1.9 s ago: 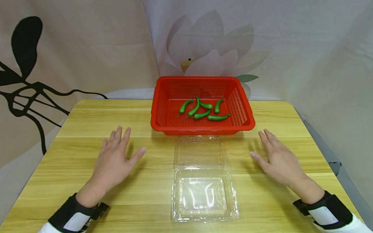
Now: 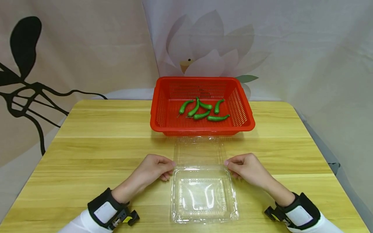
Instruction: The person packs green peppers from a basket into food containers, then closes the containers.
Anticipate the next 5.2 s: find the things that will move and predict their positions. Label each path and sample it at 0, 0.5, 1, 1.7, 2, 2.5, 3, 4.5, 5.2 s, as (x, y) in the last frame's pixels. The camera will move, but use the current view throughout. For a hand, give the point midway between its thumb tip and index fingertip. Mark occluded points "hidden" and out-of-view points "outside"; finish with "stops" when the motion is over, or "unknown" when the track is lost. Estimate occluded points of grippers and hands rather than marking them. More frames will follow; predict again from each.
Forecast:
clear plastic clamshell container: (202, 177) (202, 180) (201, 184) (200, 179) (198, 175) (193, 172) (188, 169) (184, 168) (184, 168)
left hand: (174, 166) (175, 169) (173, 175) (172, 172) (171, 168) (168, 166) (161, 165) (157, 163) (157, 164)
right hand: (222, 164) (222, 168) (224, 174) (223, 173) (219, 167) (214, 162) (210, 158) (221, 108) (214, 105)

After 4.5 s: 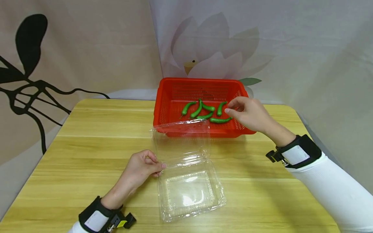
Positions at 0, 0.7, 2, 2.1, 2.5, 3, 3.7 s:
right hand: (225, 110) (217, 107) (214, 120) (214, 120) (213, 122) (213, 118) unknown

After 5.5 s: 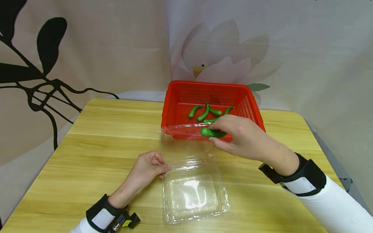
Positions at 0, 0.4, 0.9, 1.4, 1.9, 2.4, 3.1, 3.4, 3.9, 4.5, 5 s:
green chili pepper: (213, 134) (200, 157) (189, 184) (189, 191) (190, 193) (190, 193) (195, 190) stops
right hand: (209, 137) (195, 161) (189, 187) (189, 195) (191, 194) (191, 196) (189, 188) (192, 165) (205, 110) (203, 100) (209, 118)

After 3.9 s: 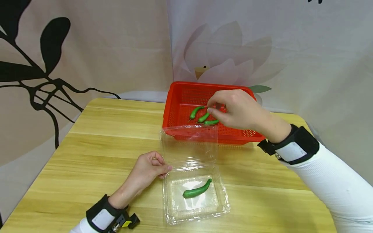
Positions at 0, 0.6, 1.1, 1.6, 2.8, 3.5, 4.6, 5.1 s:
pair of green chili peppers: (208, 120) (208, 120) (208, 120) (208, 120) (201, 120) (203, 115) (214, 98) (217, 100)
right hand: (207, 111) (205, 101) (210, 119) (210, 122) (202, 121) (204, 121) (213, 107) (217, 109)

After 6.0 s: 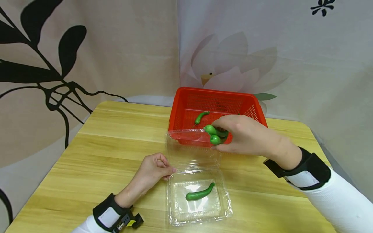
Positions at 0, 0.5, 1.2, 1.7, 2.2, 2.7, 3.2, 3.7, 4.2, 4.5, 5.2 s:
pair of green chili peppers: (216, 135) (206, 159) (199, 190) (197, 200) (197, 201) (196, 208) (201, 206) stops
right hand: (213, 141) (202, 164) (198, 195) (201, 207) (202, 209) (200, 207) (198, 203) (196, 190) (195, 165) (203, 133) (214, 102)

